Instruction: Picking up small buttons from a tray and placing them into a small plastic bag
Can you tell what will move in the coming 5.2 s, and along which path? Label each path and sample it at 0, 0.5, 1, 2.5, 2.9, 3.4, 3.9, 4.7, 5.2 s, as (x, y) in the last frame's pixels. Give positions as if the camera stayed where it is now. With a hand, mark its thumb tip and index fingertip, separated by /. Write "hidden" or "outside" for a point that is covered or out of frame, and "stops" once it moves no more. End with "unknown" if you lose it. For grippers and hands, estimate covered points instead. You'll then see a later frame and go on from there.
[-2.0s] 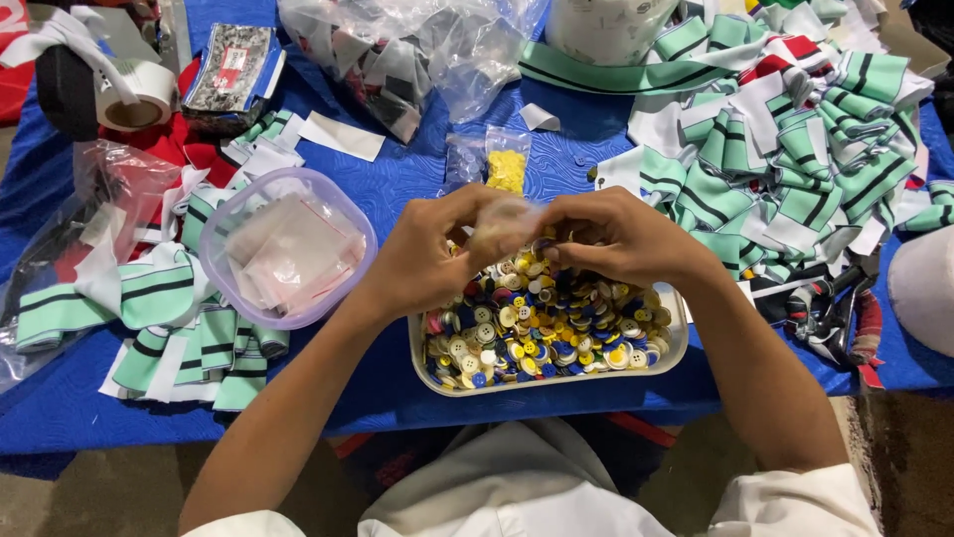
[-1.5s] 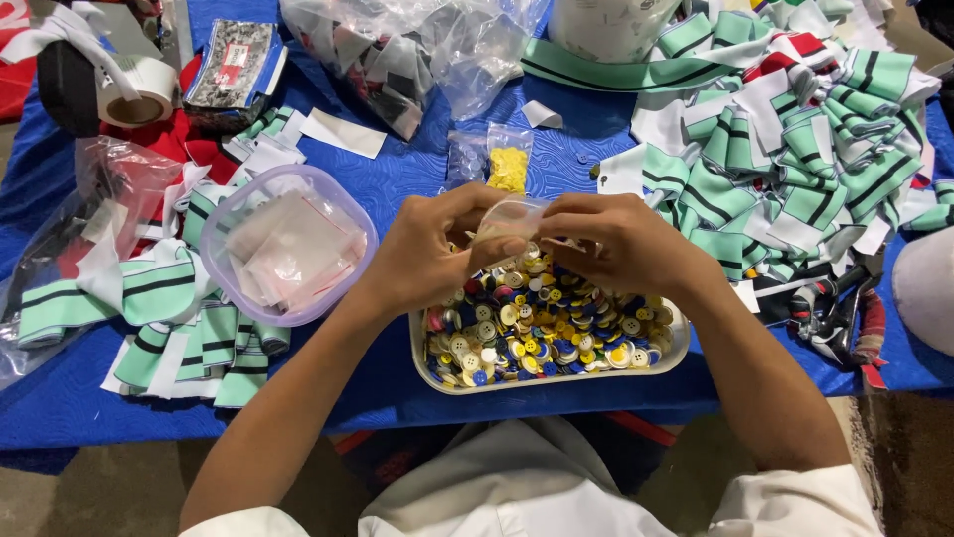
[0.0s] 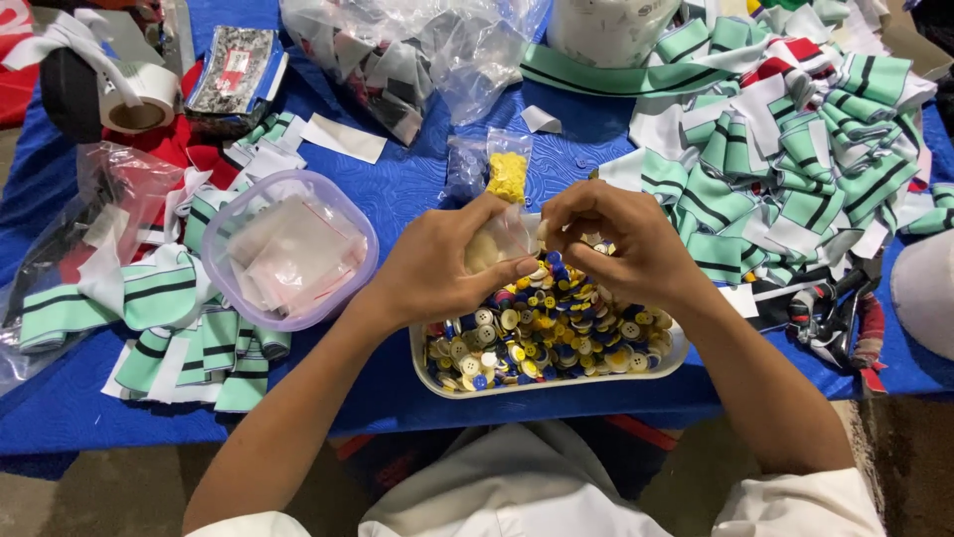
small clear plastic bag of cream buttons: (498, 242) (506, 250) (513, 245) (498, 237) (498, 242) (518, 238) (507, 224) (497, 233) (497, 235)
left hand: (534, 269)/(522, 227) (528, 285)/(526, 231) (528, 279)/(529, 235) (526, 270)/(515, 223) (520, 273)/(504, 227) (530, 277)/(528, 205) (523, 257)/(512, 222) stops
right hand: (560, 240)/(554, 223) (554, 244)/(534, 227) (546, 248)/(537, 243) (546, 251)/(524, 244) (544, 251)/(519, 240) (542, 257)/(526, 248) (547, 265)/(535, 260) (550, 257)/(537, 254) (537, 306)/(512, 281)

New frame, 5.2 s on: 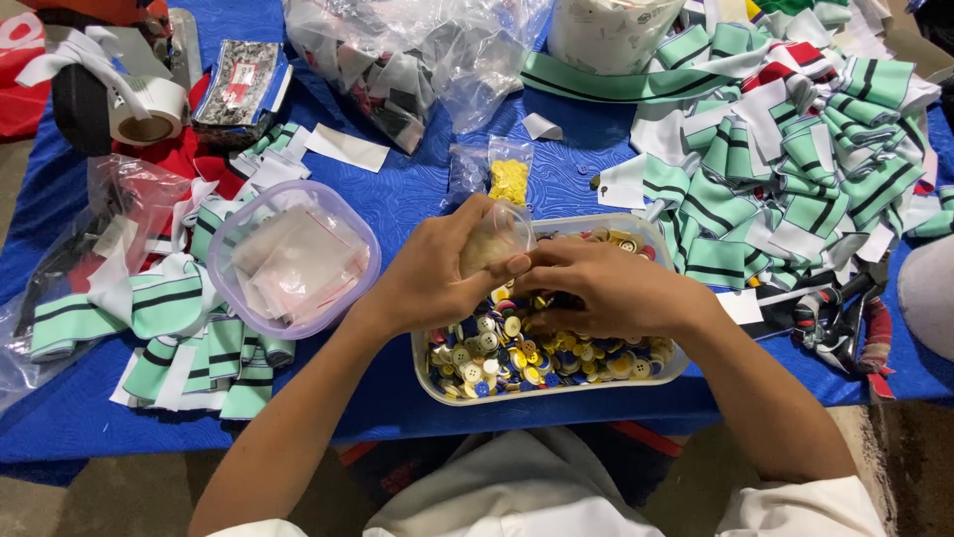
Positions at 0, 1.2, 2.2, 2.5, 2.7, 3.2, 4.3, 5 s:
small clear plastic bag of cream buttons: (496, 243) (501, 229) (492, 242) (493, 245) (499, 247) (508, 277) (512, 246) (503, 246)
left hand: (525, 264)/(514, 233) (521, 263)/(511, 206) (525, 265)/(517, 218) (524, 264)/(518, 232) (524, 270)/(514, 238) (529, 305)/(527, 264) (528, 278)/(525, 222) (527, 271)/(514, 240)
right hand: (538, 313)/(513, 289) (556, 268)/(524, 249) (543, 269)/(539, 258) (547, 258)/(540, 247) (553, 249)/(543, 231) (549, 270)/(545, 258) (547, 302)/(520, 290) (559, 256)/(536, 254)

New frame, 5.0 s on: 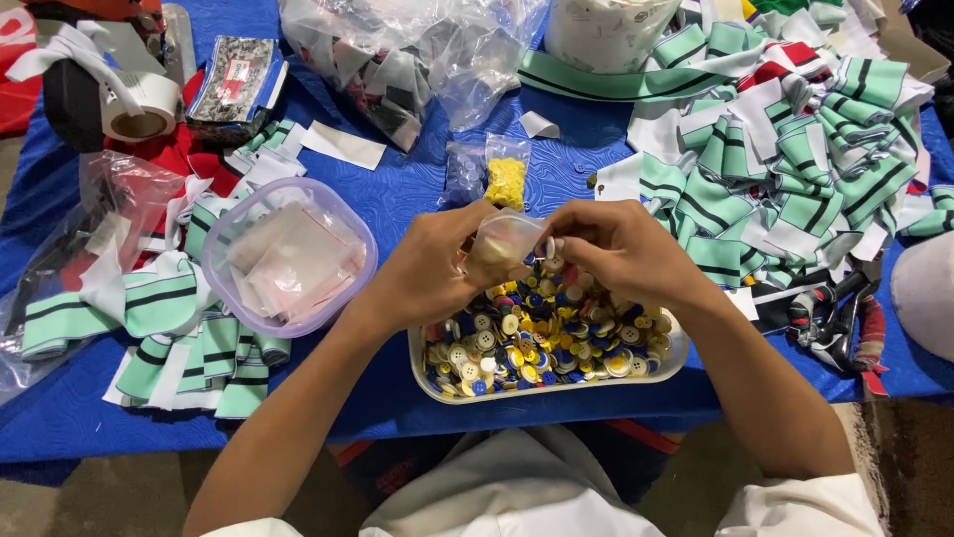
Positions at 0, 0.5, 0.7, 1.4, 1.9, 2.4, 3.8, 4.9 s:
left hand: (525, 268)/(512, 237) (518, 255)/(522, 207) (513, 253)/(524, 197) (521, 258)/(522, 202) (525, 273)/(512, 240) (527, 278)/(517, 238) (514, 259)/(513, 248) (513, 275)/(525, 220)
right hand: (557, 253)/(534, 252) (554, 251)/(530, 234) (549, 260)/(521, 235) (546, 273)/(522, 260) (559, 244)/(533, 227) (550, 259)/(532, 249) (538, 280)/(526, 273) (541, 265)/(528, 262)

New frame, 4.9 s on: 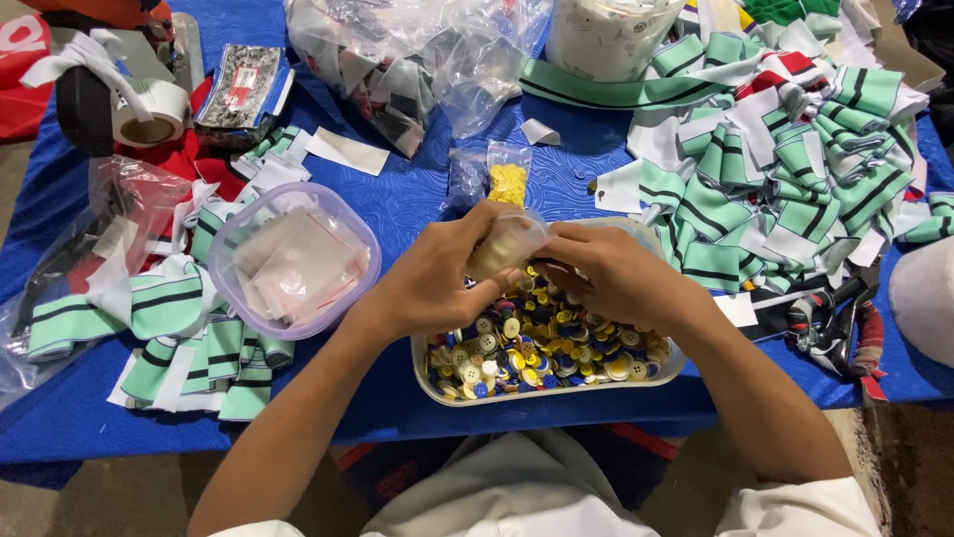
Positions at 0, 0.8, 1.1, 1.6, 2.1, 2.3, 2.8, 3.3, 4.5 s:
left hand: (516, 278)/(528, 224) (530, 277)/(532, 237) (529, 276)/(526, 243) (532, 274)/(523, 248) (531, 275)/(525, 248) (530, 270)/(528, 244) (526, 262)/(523, 240) (527, 260)/(520, 239) (522, 255)/(515, 239)
right hand: (543, 269)/(531, 265) (554, 252)/(529, 237) (558, 245)/(531, 229) (559, 260)/(525, 237) (557, 257)/(529, 242) (559, 258)/(532, 253) (549, 287)/(532, 284) (541, 294)/(526, 279) (507, 345)/(496, 337)

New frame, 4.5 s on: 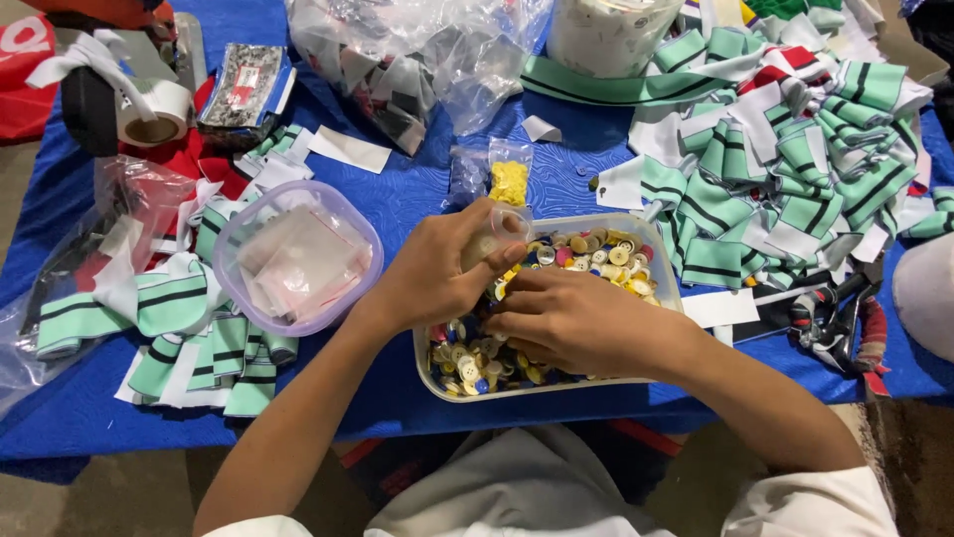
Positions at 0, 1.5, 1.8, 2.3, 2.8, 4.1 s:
left hand: (523, 251)/(515, 235) (528, 280)/(527, 225) (523, 277)/(523, 239) (521, 263)/(520, 240) (526, 264)/(524, 225) (528, 272)/(525, 229)
right hand: (508, 341)/(497, 332) (568, 223)/(551, 206) (550, 258)/(544, 249) (539, 315)/(514, 287) (549, 285)/(522, 272) (556, 278)/(535, 279)

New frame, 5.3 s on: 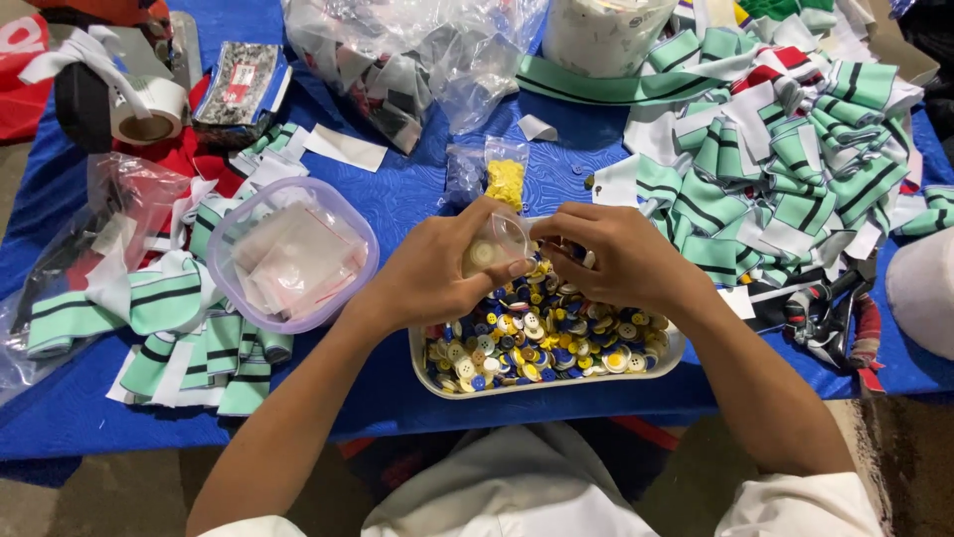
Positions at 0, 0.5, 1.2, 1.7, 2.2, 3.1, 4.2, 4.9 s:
small clear plastic bag of cream buttons: (495, 246) (495, 246) (494, 245) (494, 244) (494, 244) (492, 247) (510, 260) (518, 248)
left hand: (524, 264)/(521, 225) (525, 267)/(520, 228) (527, 268)/(521, 229) (525, 267)/(521, 228) (523, 267)/(521, 230) (526, 266)/(516, 232) (527, 293)/(517, 252) (513, 284)/(531, 219)
right hand: (547, 251)/(531, 241) (567, 232)/(552, 226) (593, 276)/(574, 256) (576, 265)/(562, 258) (573, 267)/(553, 262) (567, 254)/(546, 243) (558, 259)/(541, 254) (537, 263)/(518, 236)

